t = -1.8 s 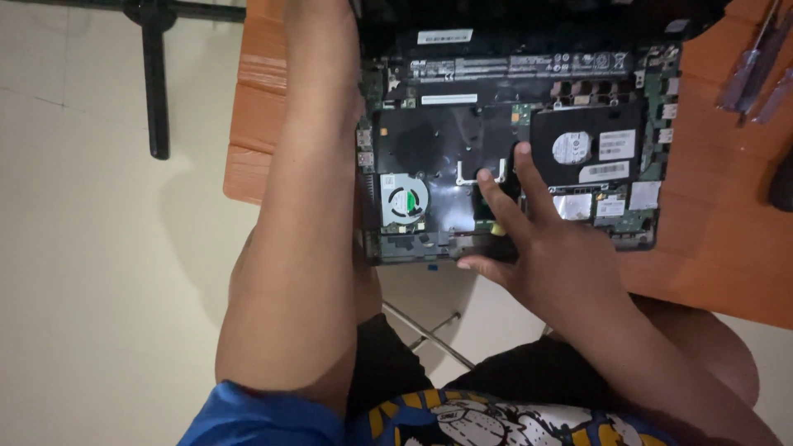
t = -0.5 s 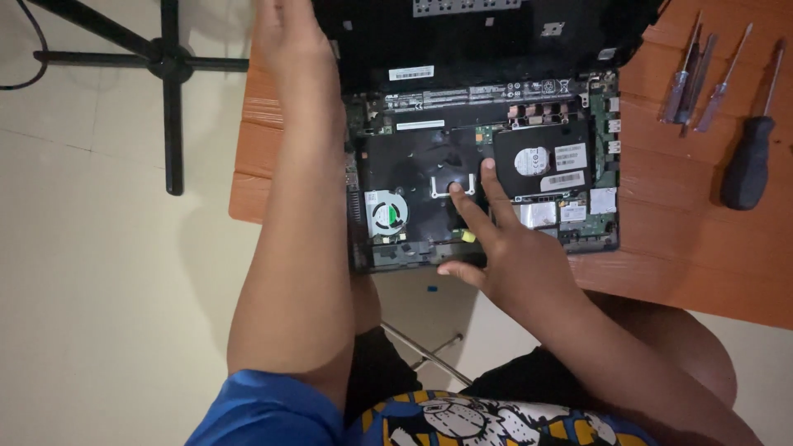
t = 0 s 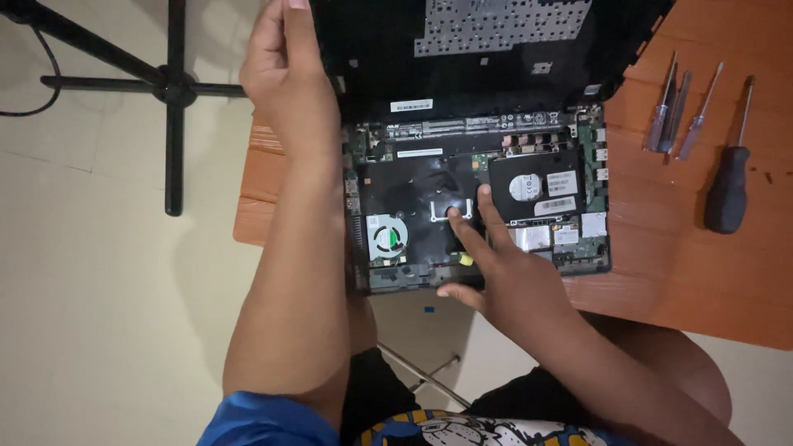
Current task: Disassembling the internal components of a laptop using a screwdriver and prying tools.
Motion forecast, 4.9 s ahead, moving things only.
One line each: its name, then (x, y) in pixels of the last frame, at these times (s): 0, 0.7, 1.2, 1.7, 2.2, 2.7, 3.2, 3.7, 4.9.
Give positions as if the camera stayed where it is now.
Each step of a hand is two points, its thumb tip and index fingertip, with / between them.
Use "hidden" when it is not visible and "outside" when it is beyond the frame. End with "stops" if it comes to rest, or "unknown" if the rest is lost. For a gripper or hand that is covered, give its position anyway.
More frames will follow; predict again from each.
small yellow-capped screwdriver: (466, 260) (465, 260) (468, 260) (464, 259) (464, 260) (464, 255) (461, 254) (612, 190) (646, 181)
left hand: (296, 12)/outside (304, 22)/(306, 4) (300, 27)/(301, 10) (294, 23)/(296, 2) (295, 25)/(331, 46) (310, 48)/(320, 45) (470, 160)/(442, 185) (468, 208)/(420, 205) (491, 221)/(487, 168)
right hand: (443, 292)/(454, 212) (443, 292)/(454, 211) (445, 293)/(457, 211) (442, 292)/(452, 210) (440, 291)/(454, 207) (442, 289)/(454, 206) (450, 284)/(459, 206) (591, 205)/(602, 179) (588, 194)/(579, 185)

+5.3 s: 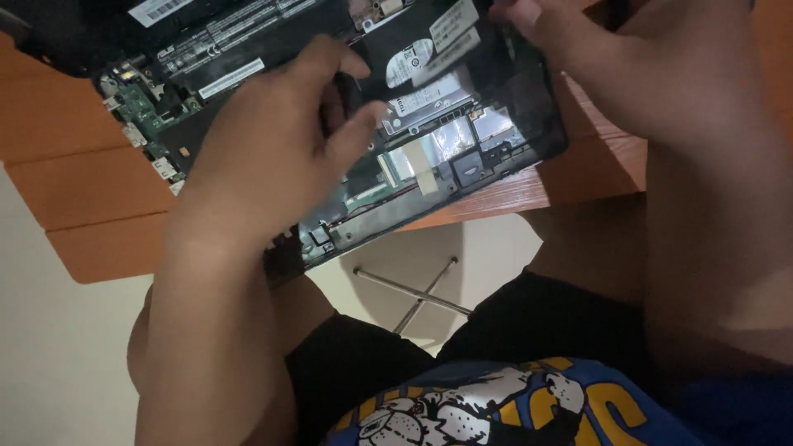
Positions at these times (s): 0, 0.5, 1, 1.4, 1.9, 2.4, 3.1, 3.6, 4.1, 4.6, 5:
open black laptop: (328, 81) (321, 91) (308, 87) (307, 90) (301, 84) (308, 83) (309, 80) (304, 84) (310, 79) (285, 94) (269, 113)
black plastic insulating sheet: (353, 89) (355, 75) (336, 86) (318, 94) (327, 117) (340, 110) (350, 106) (297, 110) (313, 97) (325, 95) (326, 102)
small yellow-capped screwdriver: (511, 90) (457, 158) (421, 169) (501, 107) (423, 164) (450, 145) (457, 85) (449, 78) (435, 67) (358, 204) (359, 215)
left hand: (366, 121)/(357, 75) (340, 80)/(343, 80) (334, 79)/(337, 83) (324, 85)/(338, 82) (363, 150)/(331, 85) (370, 141)/(325, 39) (369, 143)/(334, 53) (217, 96)/(189, 83) (244, 160)/(186, 96) (256, 151)/(204, 99) (158, 95)/(163, 105)
right hand: (523, 13)/outside (465, 146)/(415, 110) (435, 174)/(388, 113) (462, 90)/(438, 48) (423, 152)/(386, 115) (433, 137)/(405, 112) (457, 80)/(439, 21) (424, 119)/(442, 11) (404, 96)/(414, 26) (336, 197)/(315, 167) (361, 215)/(325, 189)

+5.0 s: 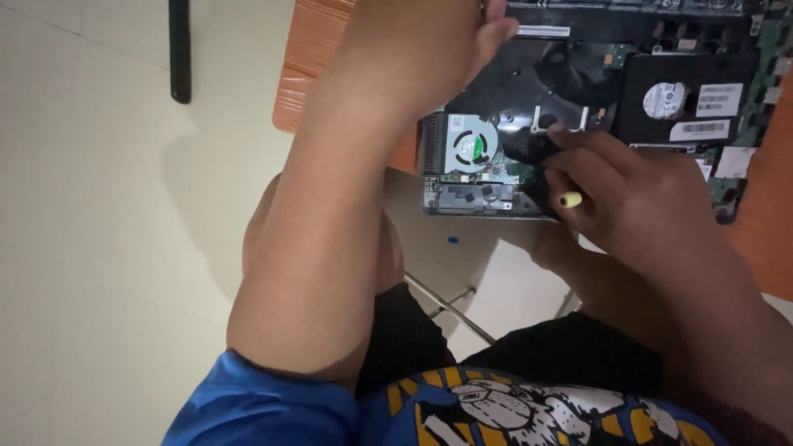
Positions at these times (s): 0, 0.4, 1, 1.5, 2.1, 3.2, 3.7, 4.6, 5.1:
black plastic insulating sheet: (592, 97) (591, 80) (599, 76) (597, 78) (600, 86) (627, 34) (648, 41) (620, 81) (618, 83)
small yellow-capped screwdriver: (570, 199) (613, 161) (673, 128) (664, 125) outside (625, 175) (703, 165) outside outside
left hand: (499, 19)/(481, 28) (575, 33)/(500, 56) (519, 84)/(503, 40) (502, 50)/(502, 46) (501, 51)/(497, 64) (461, 67)/(468, 65) (491, 57)/(500, 48) (496, 87)/(496, 78) (493, 92)/(499, 79)
right hand: (563, 201)/(560, 164) (596, 138)/(601, 126) (647, 92)/(649, 95) (638, 89)/(644, 88) (770, 71)/(723, 70) (613, 167)/(597, 117) (672, 157)/(658, 111) outside (761, 113)/(773, 74)

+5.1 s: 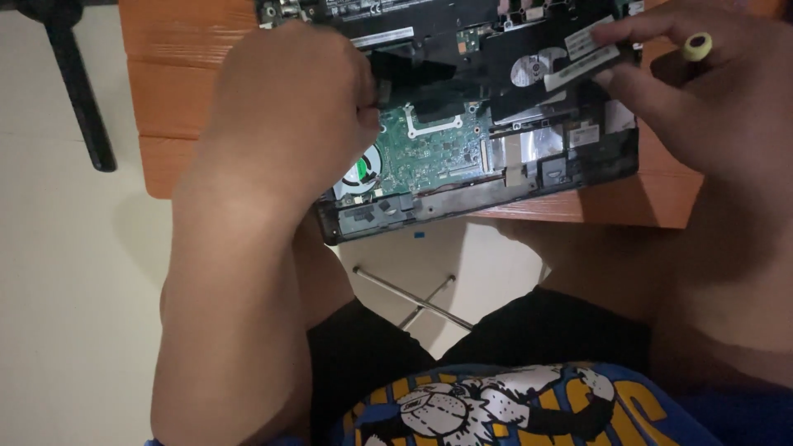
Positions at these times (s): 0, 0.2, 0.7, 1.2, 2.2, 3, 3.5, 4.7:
black plastic insulating sheet: (471, 77) (471, 77) (470, 79) (467, 74) (463, 59) (460, 39) (462, 47) (465, 39)
small yellow-capped screwdriver: (698, 48) (692, 44) (669, 41) (665, 42) (556, 128) (446, 236) (447, 245) (447, 248)
left hand: (349, 116)/(353, 103) (348, 119)/(353, 101) (342, 116)/(350, 109) (344, 101)/(343, 95) (346, 90)/(339, 71) (335, 78)/(333, 72) (350, 53)/(345, 48) (343, 28)/(339, 10)
right hand: (613, 71)/(610, 33) (611, 63)/(613, 30) (608, 51)/(607, 34) (618, 42)/(606, 38) (534, 137)/(519, 98) (430, 234)/(425, 173) (432, 238)/(427, 183) (434, 238)/(428, 185)

